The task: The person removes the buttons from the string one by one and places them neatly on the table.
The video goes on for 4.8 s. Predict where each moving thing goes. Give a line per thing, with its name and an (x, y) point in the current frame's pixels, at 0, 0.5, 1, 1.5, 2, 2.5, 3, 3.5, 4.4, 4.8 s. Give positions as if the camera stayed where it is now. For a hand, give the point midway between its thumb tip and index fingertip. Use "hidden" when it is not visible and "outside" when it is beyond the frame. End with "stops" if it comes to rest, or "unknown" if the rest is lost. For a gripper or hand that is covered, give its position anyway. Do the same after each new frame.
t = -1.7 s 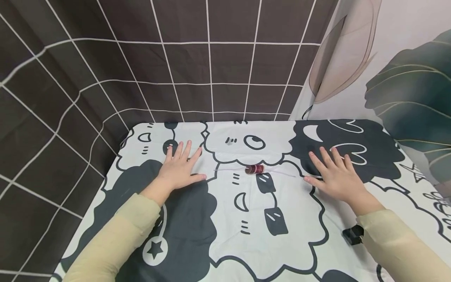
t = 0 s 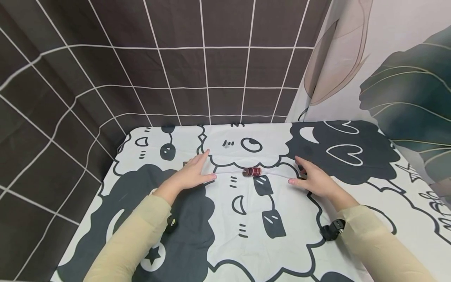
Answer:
right hand: (297, 169) (290, 170) (287, 170) (279, 169) (275, 169) (272, 168) (270, 169) (266, 170) (263, 171) (262, 171)

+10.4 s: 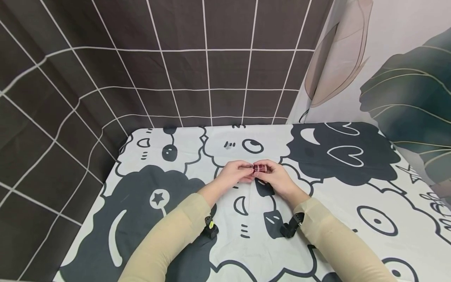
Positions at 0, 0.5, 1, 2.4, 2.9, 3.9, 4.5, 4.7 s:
string of dark red buttons: (260, 168) (261, 168) (263, 167) (267, 167) (267, 167) (269, 166) stops
brown button: (252, 168) (249, 167) (245, 167) (236, 164) (234, 163) (225, 161) (219, 161) (217, 159)
left hand: (256, 169) (253, 168) (250, 166) (240, 163) (238, 162) (229, 161) (223, 161) (221, 160)
right hand: (257, 170) (258, 169) (260, 169) (265, 168) (264, 169) (266, 168) stops

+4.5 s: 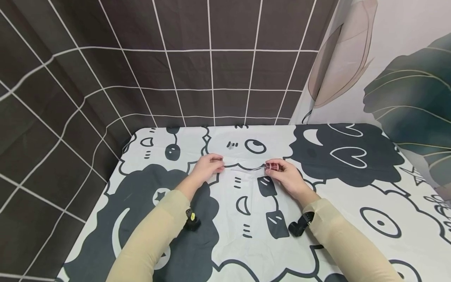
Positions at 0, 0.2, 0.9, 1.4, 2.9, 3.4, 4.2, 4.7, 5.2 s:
brown button: (222, 161) (219, 159) (215, 159) (208, 158) (193, 162) (191, 163) hidden hidden hidden
left hand: (226, 160) (224, 160) (219, 160) (211, 159) (197, 163) (195, 165) (197, 158) (203, 156) (212, 157)

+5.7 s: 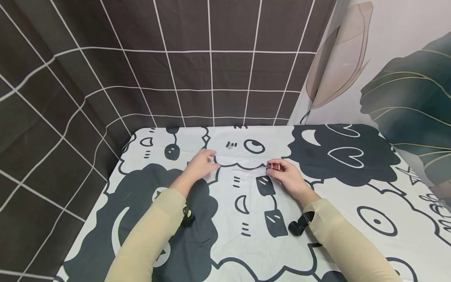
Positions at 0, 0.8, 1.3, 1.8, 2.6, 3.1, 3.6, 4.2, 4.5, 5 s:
left hand: (221, 159) (234, 161) (242, 164) (248, 166) (258, 168) (262, 170) stops

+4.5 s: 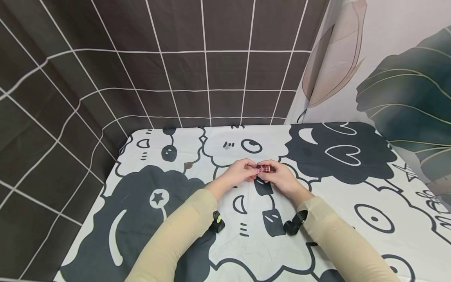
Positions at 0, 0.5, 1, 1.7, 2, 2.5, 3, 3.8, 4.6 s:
small dark red button: (257, 168) (257, 168) (255, 168) (249, 166) (246, 166) (243, 165) (242, 164) (240, 165) (234, 165)
left hand: (262, 170) (262, 170) (259, 170) (254, 168) (250, 167) (248, 167) (246, 167) (244, 167) (238, 166)

